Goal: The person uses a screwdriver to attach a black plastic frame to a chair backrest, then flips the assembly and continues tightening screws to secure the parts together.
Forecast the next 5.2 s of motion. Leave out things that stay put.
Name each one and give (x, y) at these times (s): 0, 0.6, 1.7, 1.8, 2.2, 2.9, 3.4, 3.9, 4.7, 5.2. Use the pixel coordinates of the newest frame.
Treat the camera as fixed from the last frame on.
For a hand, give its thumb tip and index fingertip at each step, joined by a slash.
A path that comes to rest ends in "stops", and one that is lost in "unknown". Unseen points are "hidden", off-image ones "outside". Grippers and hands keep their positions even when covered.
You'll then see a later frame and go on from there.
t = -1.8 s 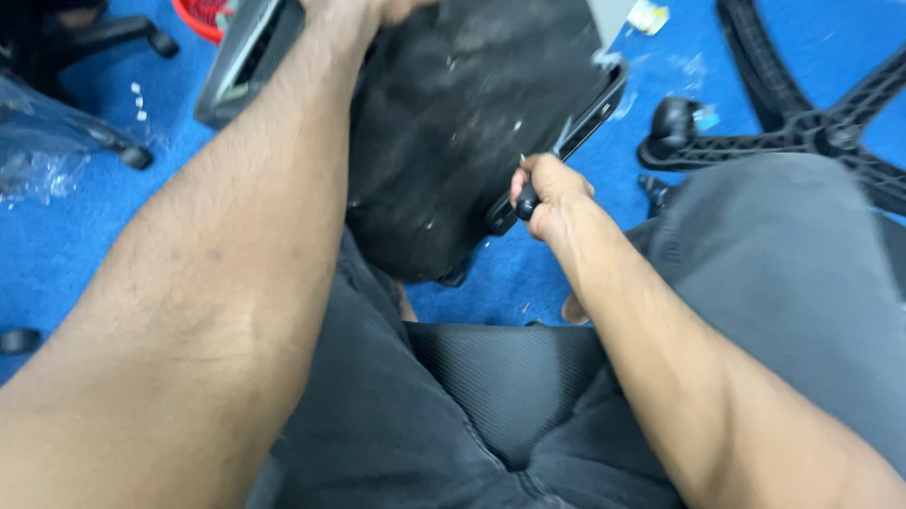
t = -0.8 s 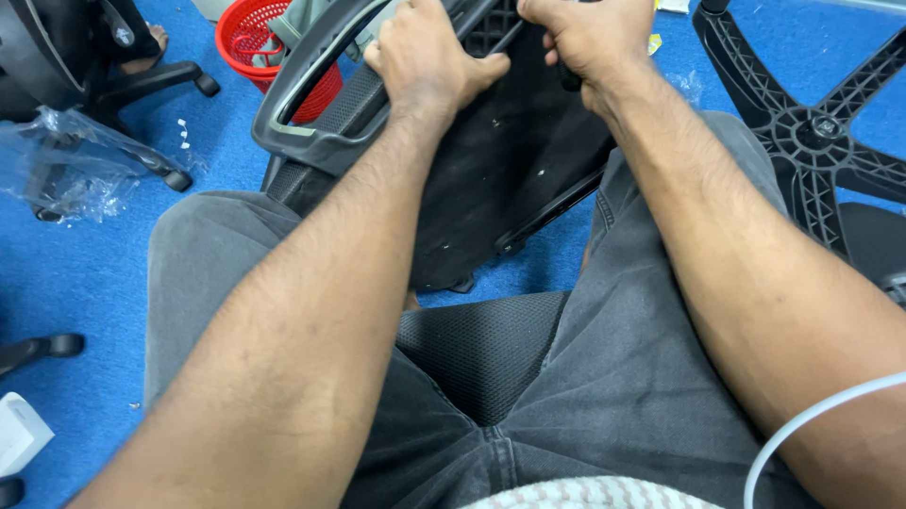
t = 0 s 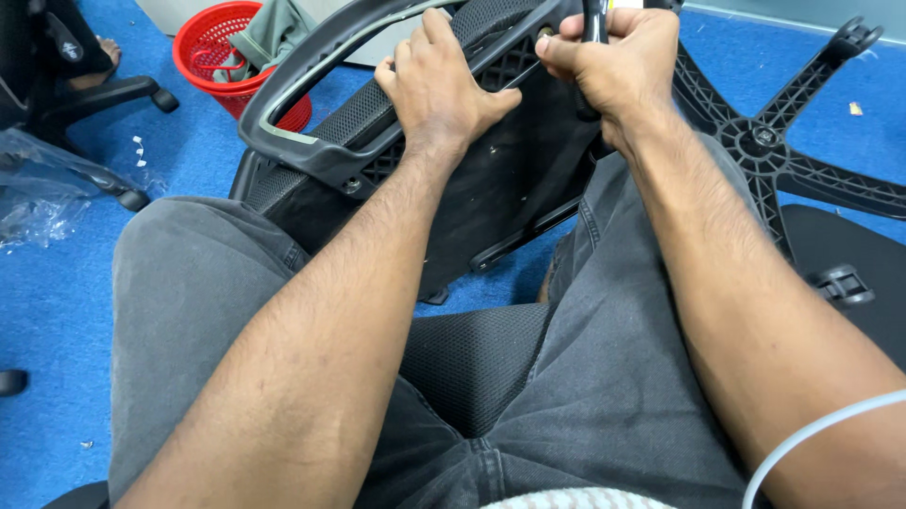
black mesh chair seat: (495, 170) (500, 170) (461, 185) (463, 187) (463, 189) (473, 179) (466, 180) (471, 179) (455, 189) (460, 180)
black plastic armrest frame: (347, 85) (366, 84) (433, 100) (435, 102) (428, 104) (437, 92) (431, 95) (438, 85) (433, 96) (432, 93)
black-handled screwdriver: (593, 35) (606, 63) (653, 54) (653, 57) (663, 64) (665, 50) (654, 56) (662, 47) (662, 45) (655, 39)
left hand: (510, 92)/(437, 19) (505, 106)/(447, 18) (348, 109)/(287, 140) (336, 119)/(296, 142) (337, 128)/(314, 146) (328, 120)/(289, 141) (322, 115)/(303, 122) (317, 108)/(293, 99) (334, 124)/(313, 137) (336, 133)/(309, 145)
right hand: (544, 41)/(567, 33) (557, 44)/(568, 48) (592, 65)/(610, 29) (591, 65)/(610, 30) (603, 83)/(619, 35) (595, 81)/(613, 62) (589, 79)/(608, 64) (595, 73)/(607, 55) (605, 63)/(623, 42) (594, 51)/(620, 44)

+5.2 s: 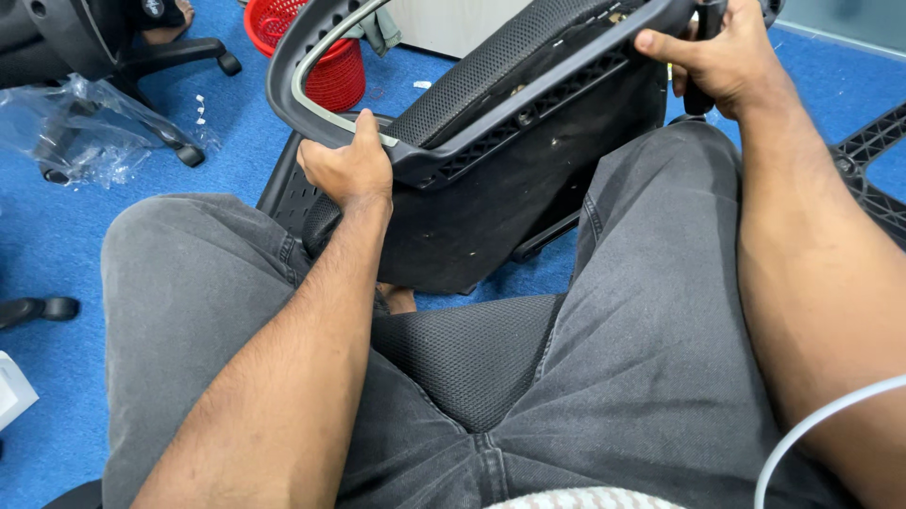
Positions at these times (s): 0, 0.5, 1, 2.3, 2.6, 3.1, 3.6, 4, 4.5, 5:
black mesh chair seat: (488, 170) (491, 175) (485, 170) (497, 174) (513, 177) (512, 172) (526, 174) (523, 165) (518, 181) (515, 179)
black plastic armrest frame: (467, 78) (457, 80) (457, 84) (486, 75) (439, 62) (436, 58) (447, 68) (445, 60) stops
black-handled screwdriver: (706, 31) (698, 38) (698, 26) (701, 41) (697, 43) (684, 36) (682, 43) (687, 47) (681, 59) (687, 62)
left hand: (368, 114)/(341, 125) (357, 118)/(334, 133) (338, 119)/(326, 130) (442, 58)/(354, 39) (594, 105)/(508, 22) (573, 97)/(510, 19) (569, 101)/outside (569, 98)/outside (572, 98)/(532, 4) (568, 102)/(535, 4)
right hand: (640, 43)/(669, 35) (633, 47)/(656, 29) (623, 44)/(658, 30) (629, 60)/(644, 58) (625, 58)/(654, 75) (611, 56)/(635, 67) (607, 51)/(629, 62) (609, 50)/(634, 56) (609, 52)/(631, 65) (611, 56)/(656, 76)

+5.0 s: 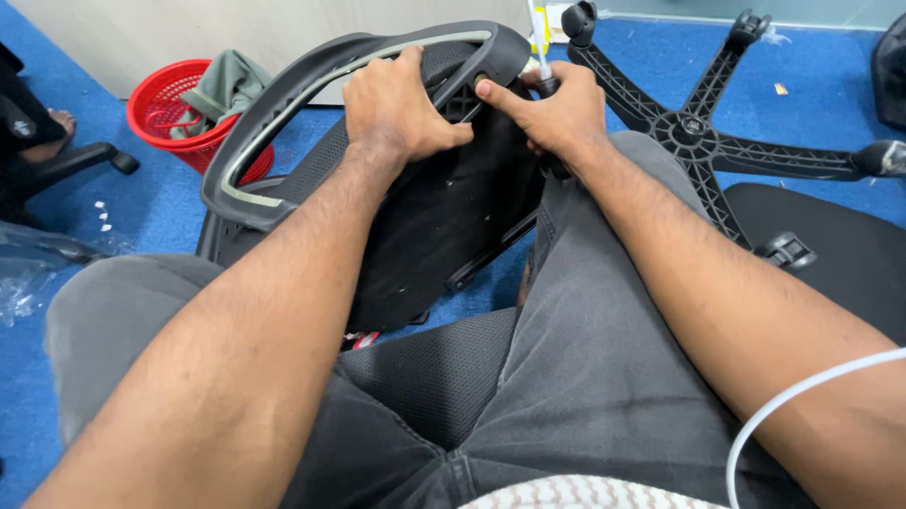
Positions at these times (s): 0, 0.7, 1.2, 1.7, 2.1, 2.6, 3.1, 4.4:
black-handled screwdriver: (546, 85) (563, 160) (554, 159) (561, 168) (587, 135) (587, 138) (583, 149) (554, 176)
left hand: (462, 132)/(415, 56) (460, 132)/(411, 69) (458, 133)/(411, 71) (467, 135)/(418, 69) (464, 135)/(413, 62) (463, 136)/(414, 67) (470, 137)/(420, 72) (469, 148)/(423, 83)
right hand: (484, 90)/(528, 99) (564, 189)/(565, 167) (549, 183)/(549, 160) (552, 184)/(565, 202) (584, 166)/(599, 135) (589, 164)/(608, 149) (577, 160)/(593, 166) (545, 191)/(548, 203)

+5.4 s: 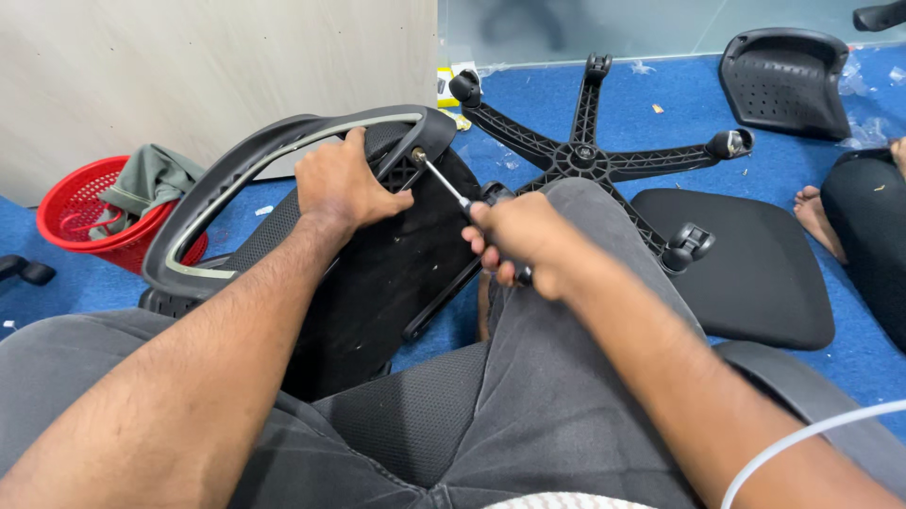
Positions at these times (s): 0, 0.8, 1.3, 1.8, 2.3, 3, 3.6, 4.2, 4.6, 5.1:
right hand: (481, 216)/(492, 231) (482, 213)/(469, 236) (481, 240)/(485, 260) (465, 234)/(470, 249) (491, 190)/(459, 220) (485, 198)/(455, 223) (475, 223)/(472, 239) (500, 234)/(497, 213) (490, 211)/(486, 236) (475, 231)/(493, 240)

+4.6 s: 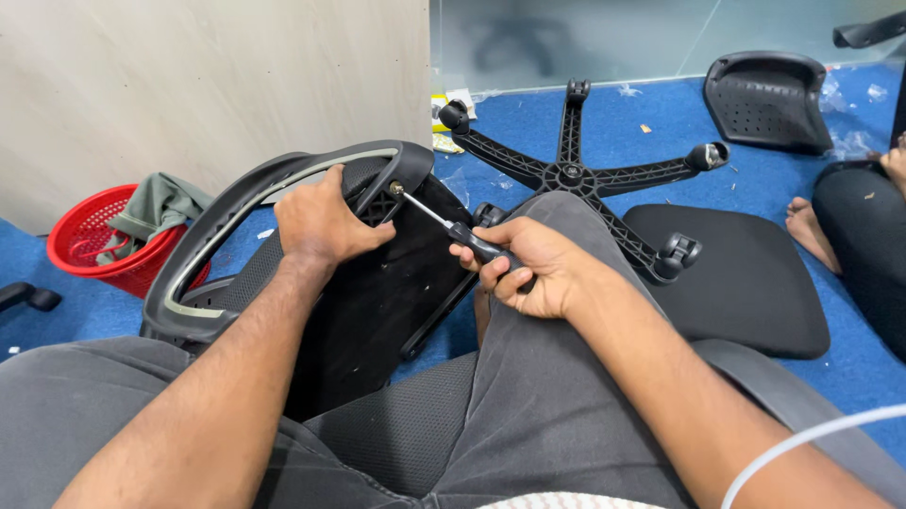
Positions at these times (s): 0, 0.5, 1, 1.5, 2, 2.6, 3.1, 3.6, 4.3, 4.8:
right hand: (467, 231)/(464, 256) (452, 251)/(471, 259) (485, 232)/(503, 234) (476, 235)/(464, 258) (467, 258)/(481, 247) (470, 248)/(471, 262) (468, 244)/(458, 262) (465, 248)/(459, 268) (463, 250)/(469, 259) (462, 248)/(458, 267)

